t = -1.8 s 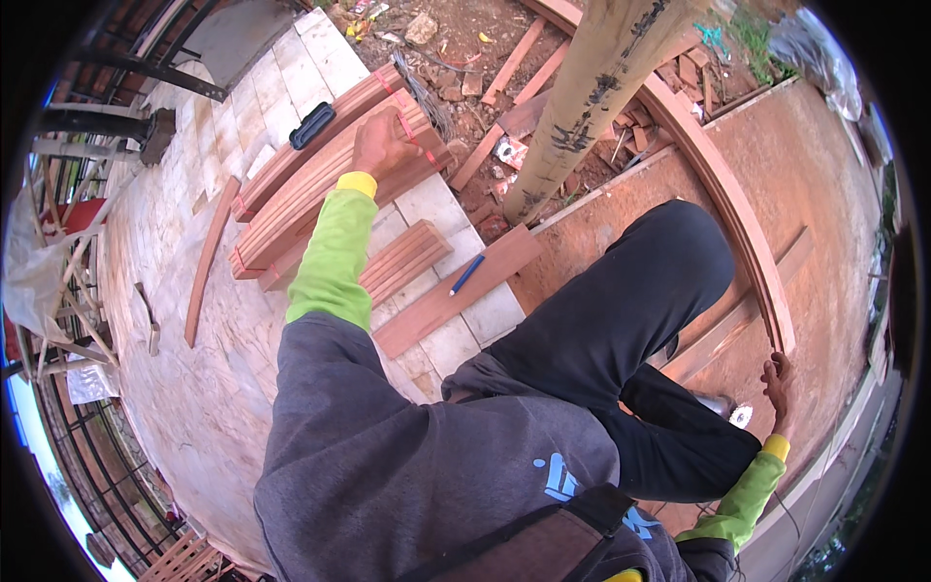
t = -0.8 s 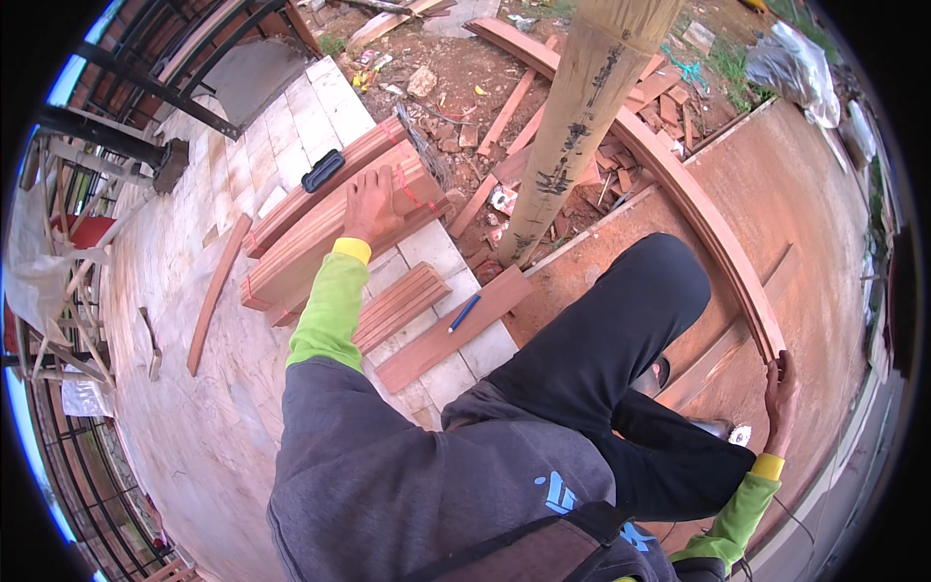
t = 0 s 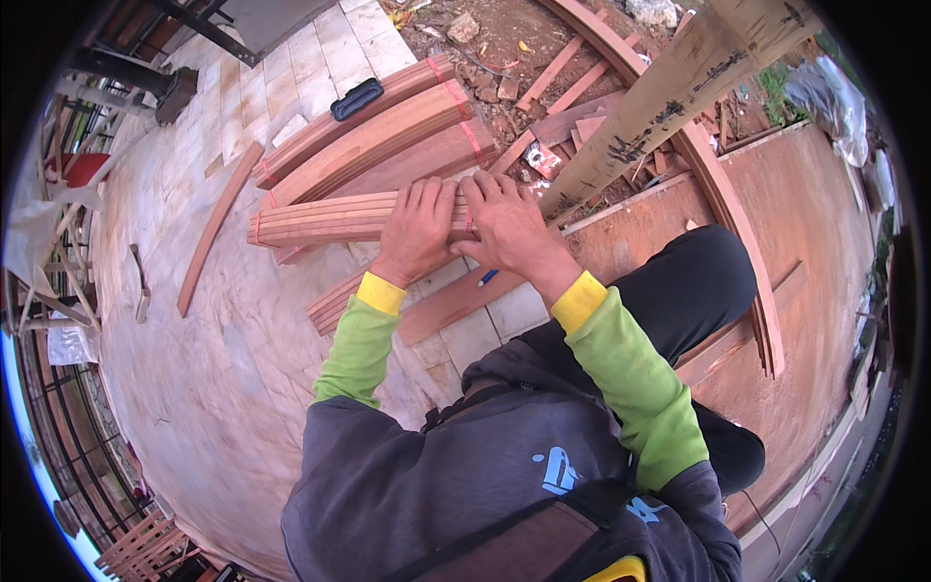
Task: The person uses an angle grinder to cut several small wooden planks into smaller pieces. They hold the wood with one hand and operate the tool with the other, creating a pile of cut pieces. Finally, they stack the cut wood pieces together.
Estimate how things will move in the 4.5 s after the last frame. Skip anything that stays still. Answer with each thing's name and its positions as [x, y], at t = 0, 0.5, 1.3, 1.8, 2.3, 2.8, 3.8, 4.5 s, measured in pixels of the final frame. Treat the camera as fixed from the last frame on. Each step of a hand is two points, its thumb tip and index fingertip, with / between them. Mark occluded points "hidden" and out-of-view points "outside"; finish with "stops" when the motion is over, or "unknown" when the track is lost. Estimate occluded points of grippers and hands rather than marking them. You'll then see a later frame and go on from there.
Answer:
bundle of curved wooden slats: [371, 217] [379, 223] [363, 249] [366, 189] [525, 175] [533, 177] [546, 187] [530, 186]
red strap loop: [470, 215] [481, 233] [449, 276] [513, 285] [608, 299] [724, 318] [729, 342] [725, 314]
red strap loop: [259, 228] [264, 223] [256, 230] [133, 137] hidden hidden hidden outside
left hand: [459, 235]/[455, 182] [447, 244]/[460, 199] [296, 262]/[332, 220] [260, 212]/[317, 119] [254, 218]/outside [330, 233]/outside [410, 212]/[573, 12] [469, 221]/[574, 36]
right hand: [466, 242]/[472, 183] [482, 248]/[489, 210] [458, 295]/[470, 253] [518, 289]/[538, 205] [669, 330]/[716, 276] [727, 403]/[753, 266] [708, 379]/[727, 306] [735, 307]/[730, 307]

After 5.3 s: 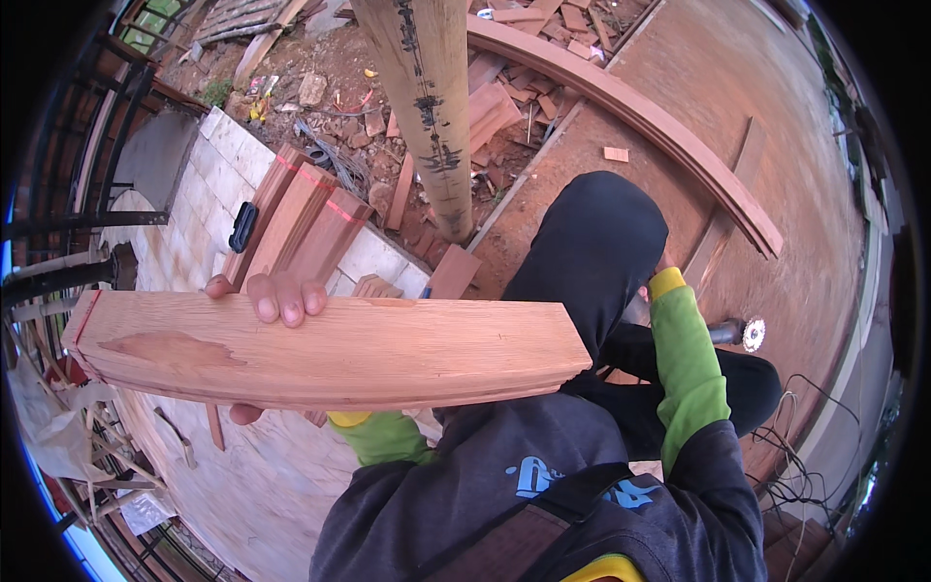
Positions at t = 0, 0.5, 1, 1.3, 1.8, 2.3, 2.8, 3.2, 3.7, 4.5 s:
bundle of curved wooden slats: [323, 349] [286, 346] [289, 333] [305, 334] [285, 338] [269, 344] [298, 338] [229, 367] [209, 425] [227, 423]
red strap loop: hidden hidden hidden hidden hidden hidden hidden [702, 191] [372, 382] [339, 457]
red strap loop: [83, 332] [116, 397] [116, 365] [115, 365] [106, 380] [106, 385] [114, 385] [103, 477] [146, 562] [152, 537]
left hand: [247, 439]/[214, 287] [231, 415]/[207, 323] [244, 390]/[231, 299] [250, 382]/[236, 296] [247, 387]/[233, 300] [250, 388]/[229, 304] [259, 379]/[240, 298] [201, 422]/[175, 358] [199, 494]/[159, 448] [212, 481]/[178, 435]
right hand: [619, 198]/[624, 196] [627, 206]/[628, 208] [632, 216]/[631, 218] [624, 207]/[622, 212] [636, 217]/[631, 225] [640, 219]/[632, 224] [654, 219]/[641, 229] [751, 178]/[714, 158] [396, 335]/[407, 301] [399, 387]/[399, 346]

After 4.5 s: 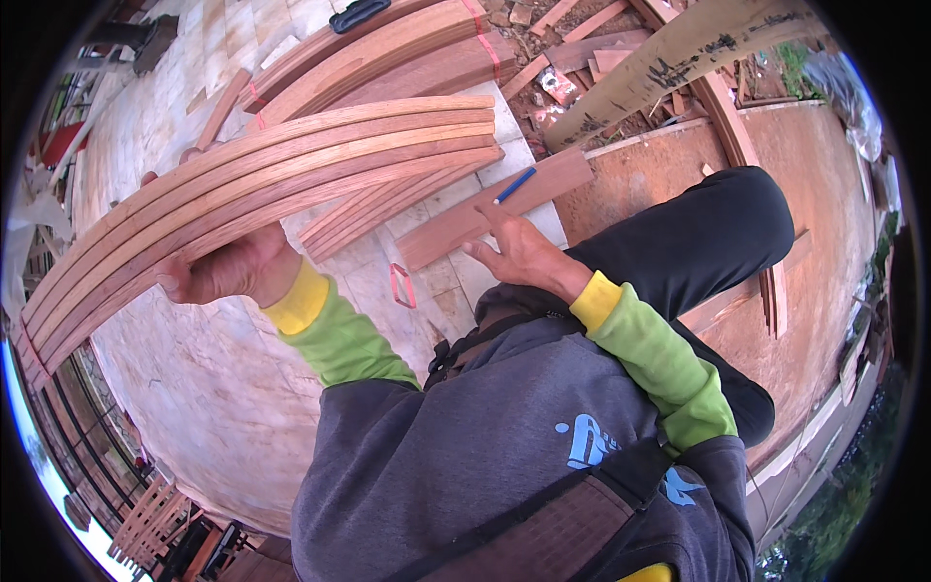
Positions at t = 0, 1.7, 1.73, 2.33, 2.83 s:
bundle of curved wooden slats: [240, 185] [740, 223] [741, 223] [694, 187] [447, 42]
red strap loop: [32, 349] [810, 193] [811, 192] [813, 189] [420, 283]
left hand: [166, 269]/[149, 178] [632, 300]/[647, 216] [633, 299]/[647, 217] [573, 286]/[574, 171] [407, 172]/[369, 60]
right hand: [464, 251]/[476, 209] [826, 222]/[811, 199] [827, 222]/[812, 199] [811, 190]/[804, 167] [441, 302]/[432, 216]

